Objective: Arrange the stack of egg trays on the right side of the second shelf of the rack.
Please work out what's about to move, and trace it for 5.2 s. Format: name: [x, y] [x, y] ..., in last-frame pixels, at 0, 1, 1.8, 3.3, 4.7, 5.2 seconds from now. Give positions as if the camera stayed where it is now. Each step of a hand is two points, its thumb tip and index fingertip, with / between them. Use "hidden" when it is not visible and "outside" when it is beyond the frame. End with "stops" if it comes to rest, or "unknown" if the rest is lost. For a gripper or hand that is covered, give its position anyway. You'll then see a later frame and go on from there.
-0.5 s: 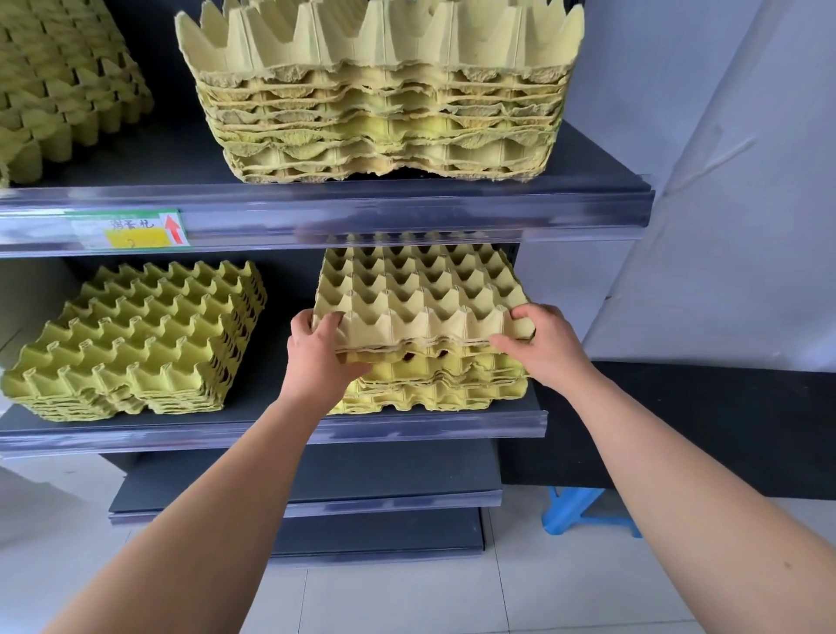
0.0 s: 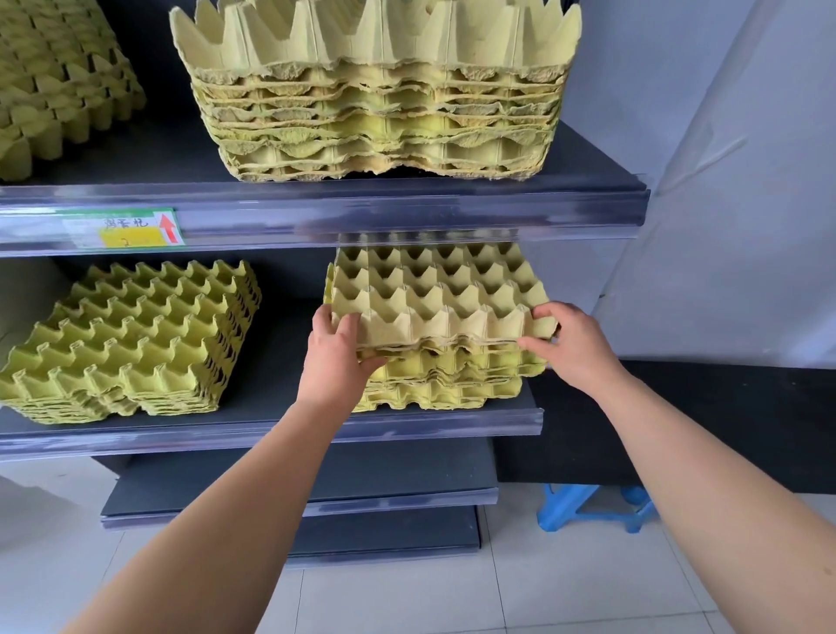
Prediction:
stack of pale yellow egg trays: [439, 298] [432, 304] [424, 303] [406, 313] [413, 321] [409, 305]
left hand: [383, 356]/[354, 320] [377, 366]/[352, 332] [365, 358]/[333, 313] [357, 364]/[317, 326] [361, 397]/[335, 344] [356, 381]/[329, 325]
right hand: [517, 339]/[529, 313] [498, 358]/[519, 327] [486, 352]/[509, 329] [463, 357]/[486, 342] [471, 400]/[495, 353] [469, 375]/[495, 331]

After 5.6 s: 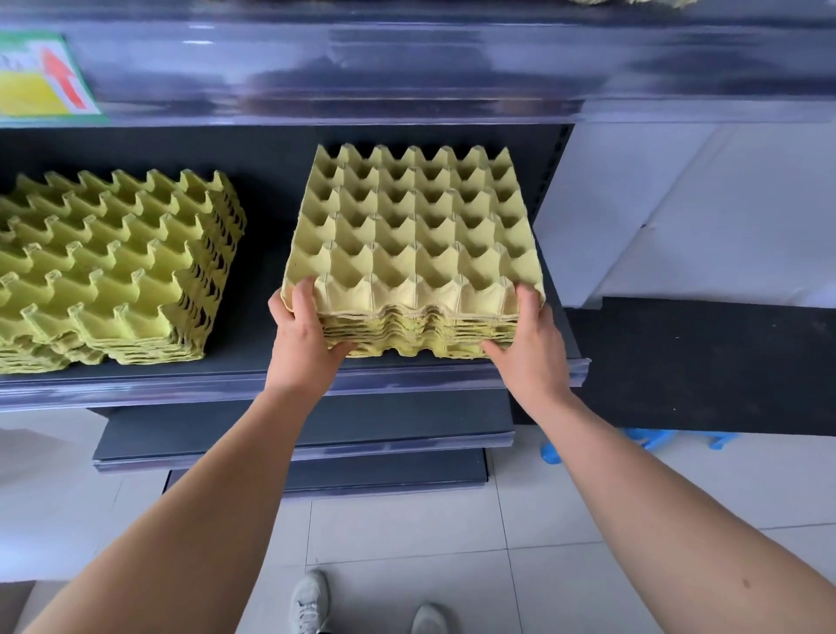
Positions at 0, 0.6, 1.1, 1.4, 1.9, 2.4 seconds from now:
left hand: [350, 346]/[311, 282] [352, 344]/[316, 283] [351, 344]/[313, 289] [362, 325]/[317, 289] [362, 306]/[324, 267] [335, 299]/[306, 259]
right hand: [481, 344]/[512, 292] [481, 346]/[517, 290] [475, 349]/[509, 297] [465, 332]/[511, 283] [453, 315]/[504, 257] [443, 300]/[463, 242]

